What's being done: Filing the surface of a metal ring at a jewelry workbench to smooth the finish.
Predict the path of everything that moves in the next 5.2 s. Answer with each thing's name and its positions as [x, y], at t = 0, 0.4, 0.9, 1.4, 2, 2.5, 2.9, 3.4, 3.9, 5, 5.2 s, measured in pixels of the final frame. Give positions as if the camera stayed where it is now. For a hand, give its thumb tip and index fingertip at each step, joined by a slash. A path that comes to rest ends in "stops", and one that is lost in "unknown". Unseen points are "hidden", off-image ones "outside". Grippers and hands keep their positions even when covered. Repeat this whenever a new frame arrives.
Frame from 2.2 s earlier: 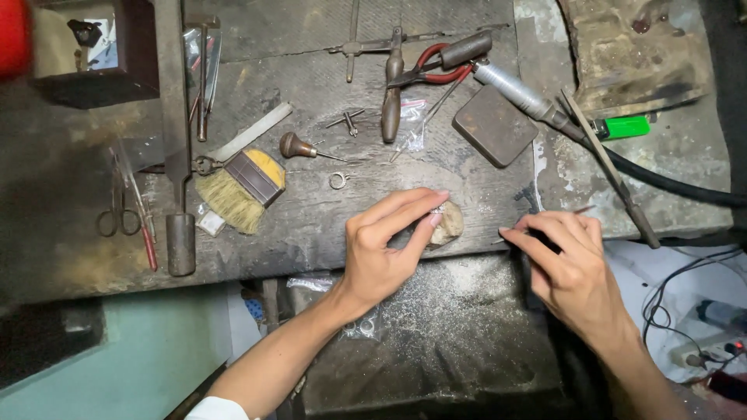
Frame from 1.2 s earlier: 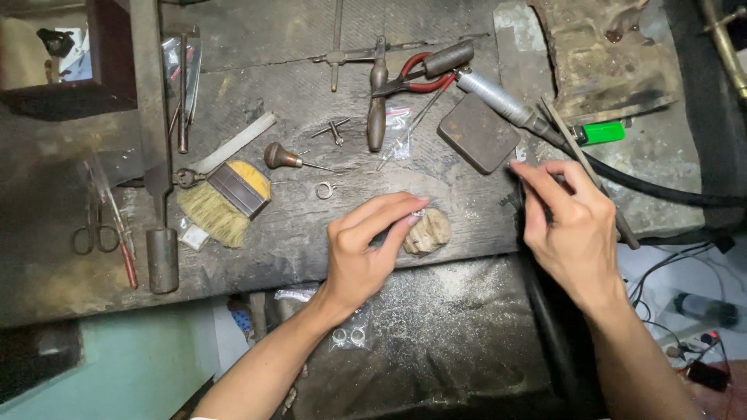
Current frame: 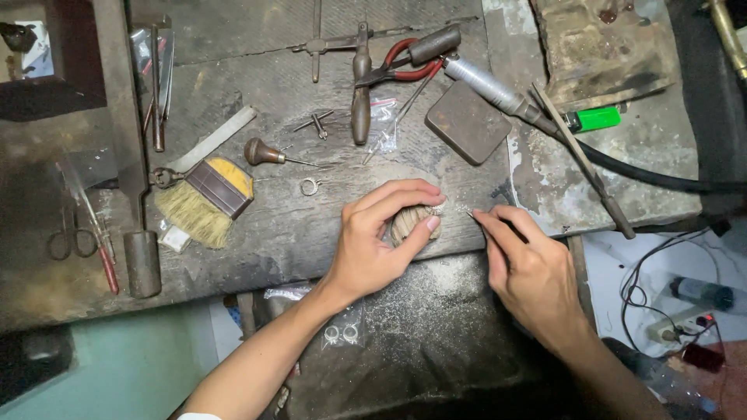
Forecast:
thin pointed metal hand tool: [481, 224] [480, 219] [479, 219] [478, 218] [483, 228] [463, 230] [462, 232] [461, 232] [461, 232] [508, 168] [513, 136]
left hand: [437, 219]/[442, 200] [429, 213]/[437, 199] [428, 213]/[436, 199] [433, 212]/[447, 199] [430, 210]/[448, 199] [441, 226]/[454, 204] [442, 222]/[452, 204] [442, 222]/[454, 206] [444, 219]/[456, 206] [443, 223]/[448, 209] [443, 224]/[450, 209]
right hand: [492, 232]/[473, 220] [490, 228]/[476, 217] [491, 227]/[475, 218] [490, 224]/[479, 218] [490, 226]/[480, 219] [472, 228]/[458, 221] [467, 228]/[452, 220] [467, 226]/[450, 220] [465, 226]/[449, 220] [521, 176]/[502, 152] [531, 151]/[515, 125]

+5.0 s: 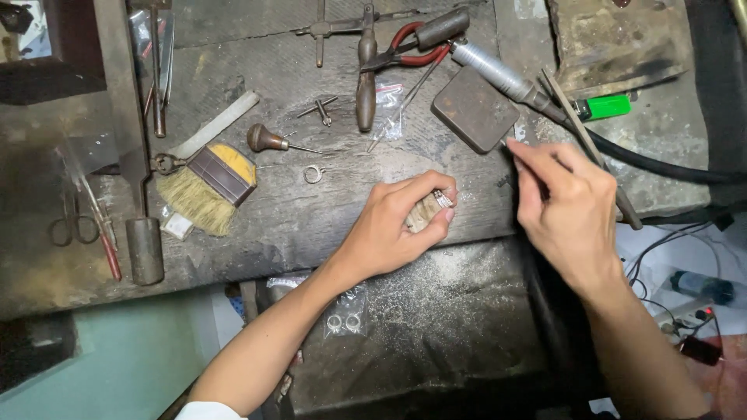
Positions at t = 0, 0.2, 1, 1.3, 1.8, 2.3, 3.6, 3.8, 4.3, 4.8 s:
thin pointed metal hand tool: [515, 156] [521, 124] [485, 204] [484, 204] [483, 203] [465, 212] [466, 221] [466, 221] [467, 224] [517, 177]
right hand: [529, 165]/[510, 140] [539, 139]/[523, 112] [500, 219]/[485, 197] [495, 214]/[479, 205] [497, 211]/[484, 204] [477, 218]/[462, 209] [474, 219]/[452, 209] [478, 221]/[457, 207] [479, 220]/[453, 208] [527, 181]/[511, 157]

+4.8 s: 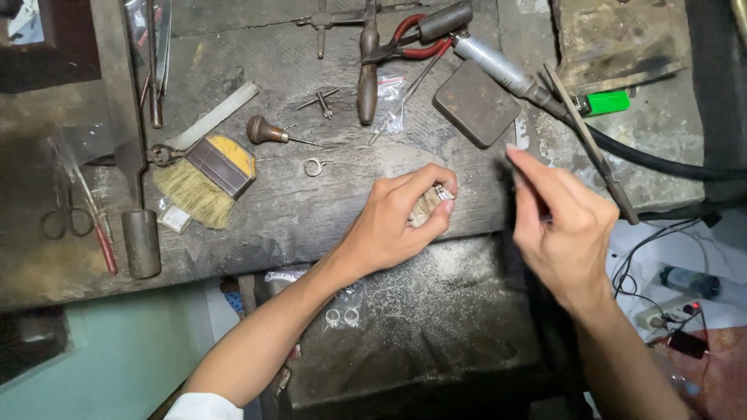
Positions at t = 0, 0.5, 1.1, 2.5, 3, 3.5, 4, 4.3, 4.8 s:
thin pointed metal hand tool: [517, 171] [520, 124] [477, 192] [485, 190] [488, 201] [485, 196] [483, 198] [487, 197] [468, 206]
left hand: [449, 204]/[452, 194] [443, 204]/[453, 189] [445, 198]/[451, 180] [444, 198]/[449, 178] [444, 197]/[451, 178] [443, 197]/[452, 179] [443, 196]/[456, 183] stops
right hand: [527, 176]/[512, 151] [533, 143]/[515, 107] [490, 207]/[476, 183] [502, 203]/[488, 185] [501, 212]/[484, 201] [497, 207]/[482, 197] [500, 211]/[482, 200] [506, 208]/[488, 199] [486, 213]/[464, 201]

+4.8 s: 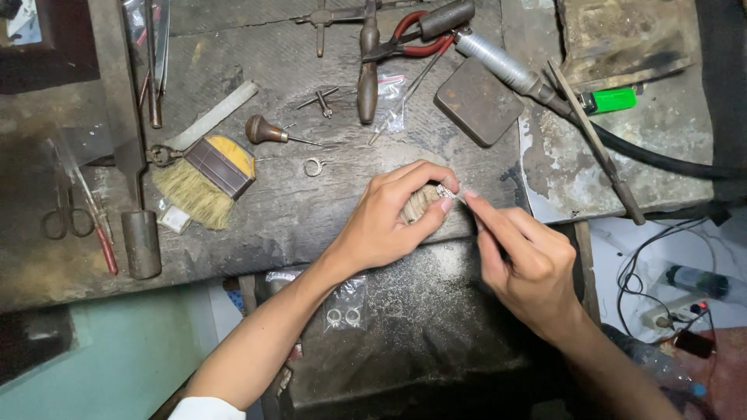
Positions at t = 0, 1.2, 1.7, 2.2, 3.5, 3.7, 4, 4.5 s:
wide silver ring with patterned face: [446, 192] [445, 193] [446, 192] [445, 192] [419, 169] [407, 158] stops
thin pointed metal hand tool: [469, 207] [472, 219] [469, 209] [471, 220] [509, 123] [512, 115] [473, 175] [478, 181]
left hand: [446, 202]/[458, 186] [449, 202]/[461, 189] [450, 202]/[458, 189] [450, 202]/[460, 190] [422, 177]/[425, 159] [411, 168]/[411, 146] stops
right hand: [487, 214]/[465, 202] [478, 213]/[456, 207] [482, 214]/[461, 201] [478, 213]/[456, 209] [528, 144]/[514, 115] [531, 139]/[515, 103] [493, 195]/[471, 165] [494, 188]/[479, 172]

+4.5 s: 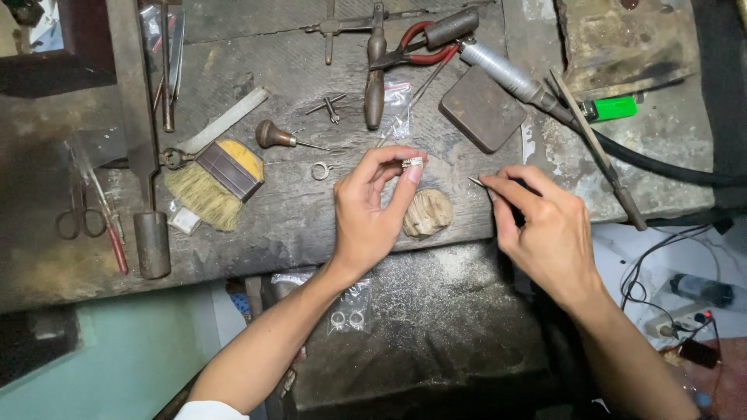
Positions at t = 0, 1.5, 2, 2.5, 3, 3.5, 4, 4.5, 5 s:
wide silver ring with patterned face: [412, 162] [450, 197] stops
thin pointed metal hand tool: [482, 187] [472, 208] [470, 209] [473, 213] [474, 221] [500, 191] [527, 130] [488, 202] [482, 208]
left hand: [417, 172]/[415, 154] [450, 207]/[464, 192] [453, 206]/[467, 190] [455, 206]/[467, 190] [455, 207]/[465, 196] [455, 211]/[460, 195] [452, 209]/[458, 195] stops
right hand: [498, 194]/[484, 178] [484, 212]/[470, 208] [485, 213]/[468, 209] [485, 214]/[467, 208] [484, 222]/[458, 211] [506, 193]/[491, 177] [540, 145]/[518, 111] [507, 217]/[489, 195] [494, 219]/[481, 179]

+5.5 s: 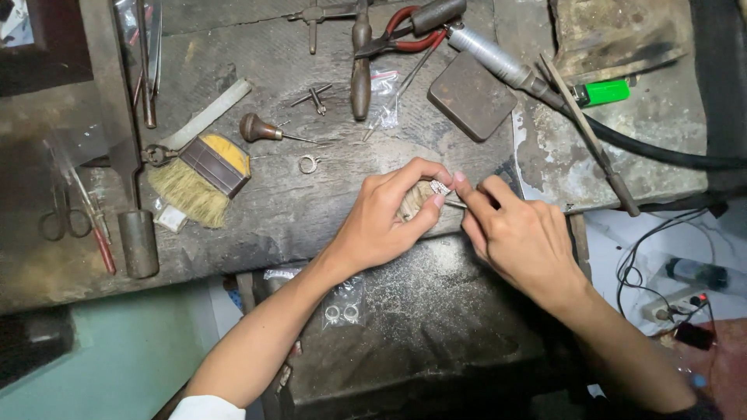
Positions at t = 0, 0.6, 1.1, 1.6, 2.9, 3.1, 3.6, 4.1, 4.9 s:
thin pointed metal hand tool: [458, 205] [501, 193] [522, 190] [494, 204] [476, 207] [470, 204] [497, 201] [493, 201] [470, 204]
right hand: [464, 215]/[457, 176] [491, 184]/[480, 181] [505, 184]/[501, 171] [509, 216]/[490, 205] [486, 210]/[468, 200] [483, 210]/[463, 198] [513, 219]/[497, 195] [507, 215]/[495, 194] [483, 208]/[467, 187]

